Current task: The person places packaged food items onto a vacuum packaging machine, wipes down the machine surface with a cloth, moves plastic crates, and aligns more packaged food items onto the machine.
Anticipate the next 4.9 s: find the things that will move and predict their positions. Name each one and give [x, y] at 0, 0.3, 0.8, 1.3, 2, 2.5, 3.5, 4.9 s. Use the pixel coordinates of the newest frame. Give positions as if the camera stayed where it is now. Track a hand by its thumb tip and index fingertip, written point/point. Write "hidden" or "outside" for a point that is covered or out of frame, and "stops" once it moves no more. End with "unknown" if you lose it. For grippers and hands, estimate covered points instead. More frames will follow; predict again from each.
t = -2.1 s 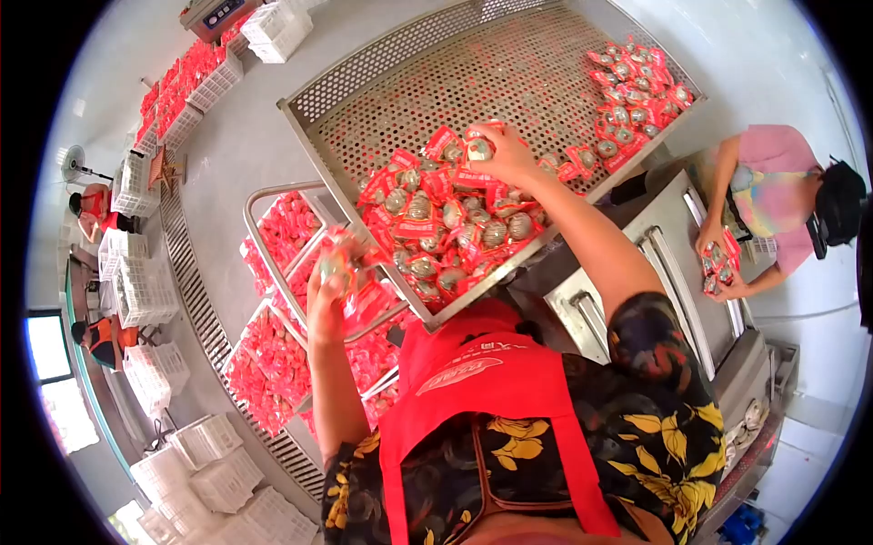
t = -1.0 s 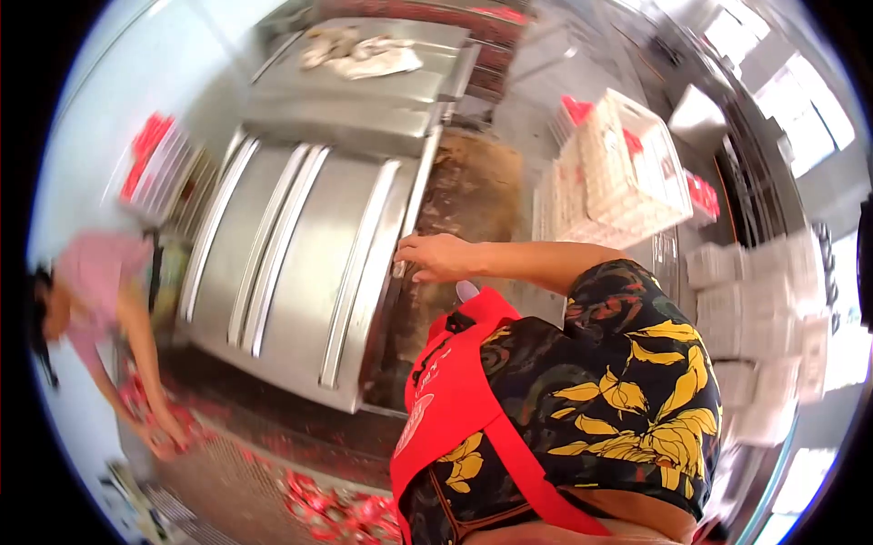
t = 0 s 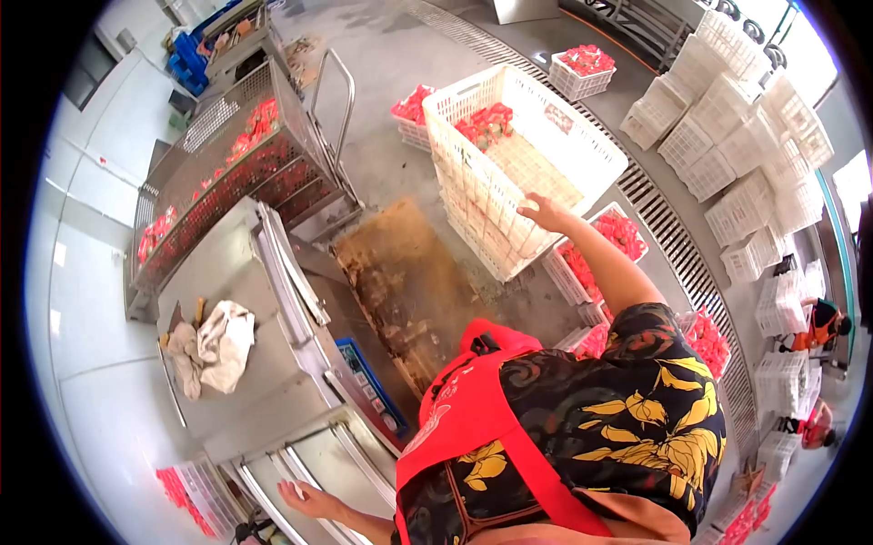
white plastic crate: [525, 157] [461, 218] stops
bunch of red egg packets: [486, 125] [486, 125] [476, 129] [482, 132] [490, 127] [448, 148] outside hidden
left hand: [296, 485]/[281, 483] [304, 425]/[291, 420] [339, 370]/[327, 359] [360, 343]/[351, 335] [385, 344]/[381, 341] [412, 399]/[403, 396] [550, 527]/[551, 529] [403, 541]/[394, 539]
right hand: [517, 210]/[527, 186] [506, 167]/[518, 146] [459, 137]/[479, 109] [458, 134]/[474, 120] [487, 126]/[488, 123] [446, 139]/[443, 127] outside [371, 516]/[369, 510]

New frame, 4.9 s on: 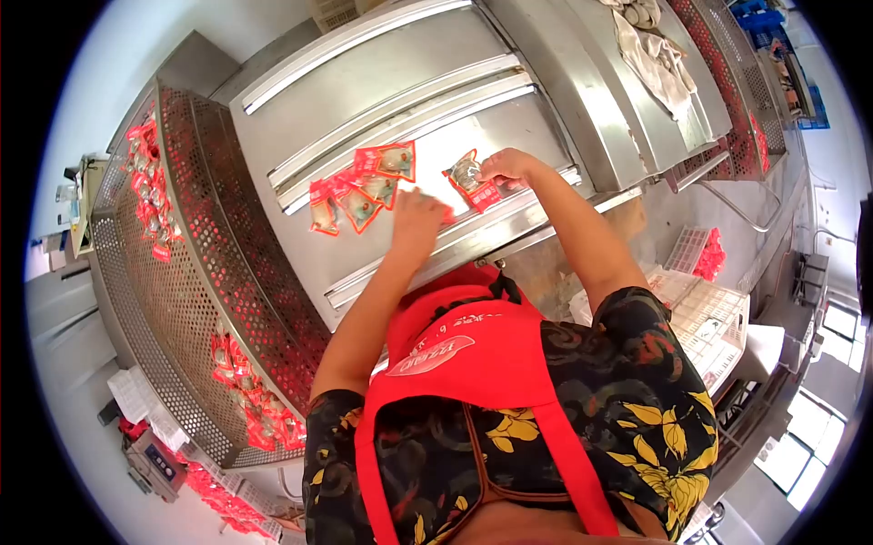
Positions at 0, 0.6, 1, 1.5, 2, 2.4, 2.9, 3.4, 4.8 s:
red egg packet: [471, 180] [483, 173] [487, 170] [489, 167] [514, 168] [524, 163] [545, 160] [553, 162] [553, 162]
red egg packet: [436, 214] [405, 215] [405, 215] [405, 215] [405, 215] [405, 215] [405, 215] [468, 193] [487, 175]
left hand: [440, 222]/[440, 207] [478, 181]/[468, 169] [488, 180]/[473, 159] [492, 178]/[480, 158] [516, 181]/[507, 162] [522, 169]/[521, 171] [491, 192]/[491, 180] [456, 212]/[458, 205] [477, 186]/[452, 164]
right hand: [478, 178]/[487, 177] [518, 173]/[514, 165] [524, 175]/[520, 162] [527, 175]/[525, 158] [559, 168]/[564, 159] [576, 181]/[572, 177] [546, 184]/[545, 174] [465, 180]/[461, 183] [516, 172]/[514, 168]

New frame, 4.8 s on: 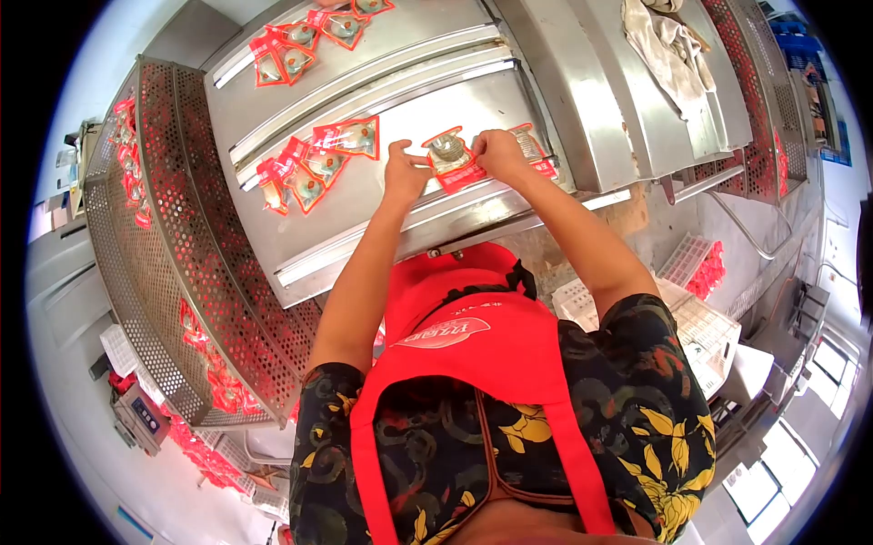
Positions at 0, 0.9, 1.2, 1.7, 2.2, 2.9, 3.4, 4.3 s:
red egg packet: [452, 158] [476, 171] [482, 165] stops
red egg packet: [348, 138] [347, 137] [399, 154] [408, 173] [409, 176] [422, 178] [422, 173] [430, 181]
red egg packet: [321, 159] [321, 159] [321, 159] [321, 159] [321, 159] [321, 159] [340, 159] [377, 179]
left hand: [433, 171]/[410, 145] [348, 144]/[348, 126] [387, 173]/[380, 161] [375, 188]/[371, 174] [384, 196]/[379, 177] [402, 201]/[398, 183] [351, 171]/[330, 158] [354, 190]/[354, 185]
right hand: [480, 158]/[478, 154] [490, 198]/[487, 189] [421, 182]/[422, 185] [421, 181]/[425, 172] [431, 178]/[432, 164] [439, 208]/[433, 201] [394, 206]/[396, 193] [384, 184]/[383, 182]

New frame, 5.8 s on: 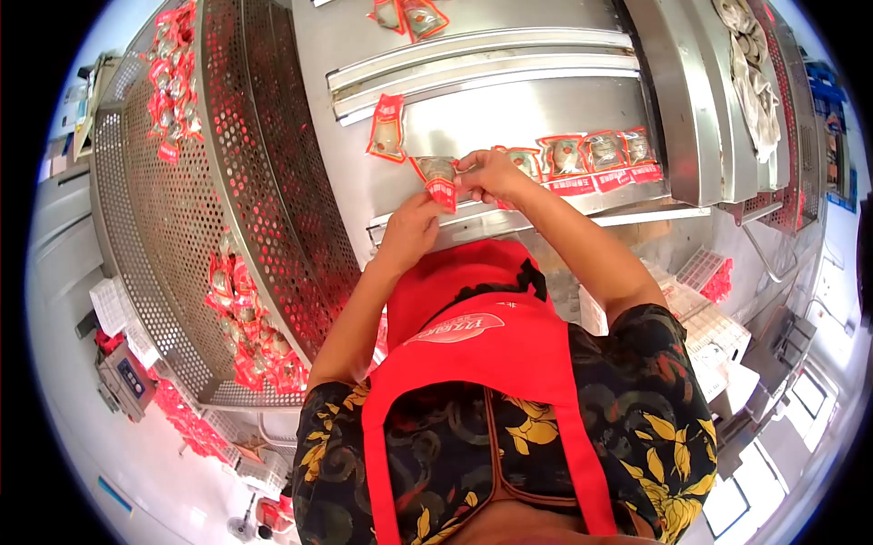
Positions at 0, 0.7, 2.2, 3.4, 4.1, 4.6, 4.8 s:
red egg packet: [438, 178] [444, 171] [453, 193] stops
red egg packet: [387, 129] [387, 129] [389, 184] [390, 204] stops
left hand: [433, 215]/[445, 200] [423, 182]/[408, 167] [369, 204]/[370, 189] [429, 225]/[419, 211] [441, 228]/[446, 224] [463, 258]/[468, 237] [463, 266]/[466, 243]
right hand: [457, 182]/[460, 171] [477, 168]/[475, 150] [406, 191]/[411, 169] [443, 266]/[444, 258] [510, 221]/[506, 214] [575, 212]/[574, 210] [587, 222]/[586, 212]

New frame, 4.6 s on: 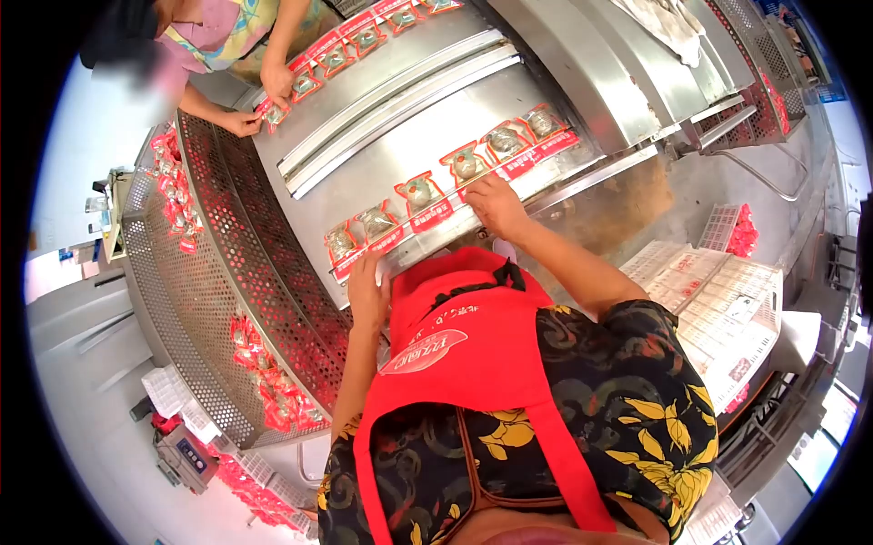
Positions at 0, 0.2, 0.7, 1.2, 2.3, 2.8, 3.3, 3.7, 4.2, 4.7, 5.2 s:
steel vacuum machine lid: [628, 61] [628, 61] [628, 61] [628, 61] [628, 61] [628, 61] [628, 61] [636, 14] outside outside [394, 128]
left hand: [387, 273]/[382, 254] [389, 279]/[382, 259] [406, 292]/[398, 276] [418, 290]/[409, 277] [394, 262]/[393, 248] [360, 270]/[353, 262] [391, 298]/[377, 296] [461, 374]/[455, 372] [439, 350]/[438, 347] [351, 318]/[345, 311] [398, 295]/[376, 279]
right hand: [476, 205]/[472, 203] [483, 209]/[475, 201] [524, 182]/[523, 177] [554, 153]/[550, 149] [551, 189]/[546, 154] [587, 214]/[585, 194] [729, 134]/[726, 115] [738, 115]/[736, 113] [749, 112]/[748, 108] [753, 145]/[756, 143] [565, 236]/[565, 228]

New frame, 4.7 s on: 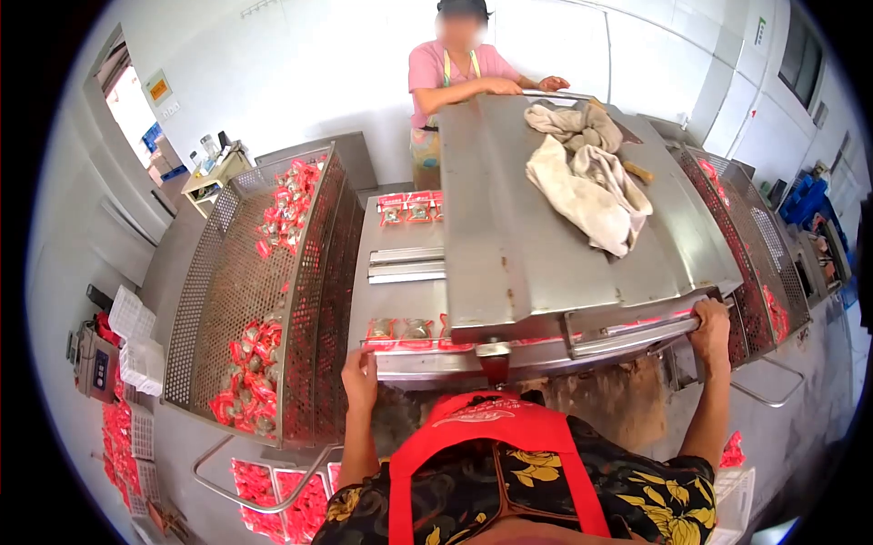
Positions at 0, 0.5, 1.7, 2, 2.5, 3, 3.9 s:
steel vacuum machine lid: [580, 211] [465, 272] [513, 255] stops
bunch of red egg packets: hidden [670, 301] [670, 301] [678, 298] [679, 291] [756, 257] hidden
left hand: [372, 357]/[371, 351] [421, 347]/[416, 328] [645, 304]/[635, 288] [664, 302]/[648, 288] [662, 270]/[667, 278] [753, 251]/[745, 252] [769, 277]/[770, 261]
right hand: [697, 320]/[698, 317] [542, 383]/[544, 377] [705, 291]/[714, 275] [699, 293]/[703, 278] [700, 272]/[693, 285] [772, 254]/[761, 242] [756, 274]/[753, 273]

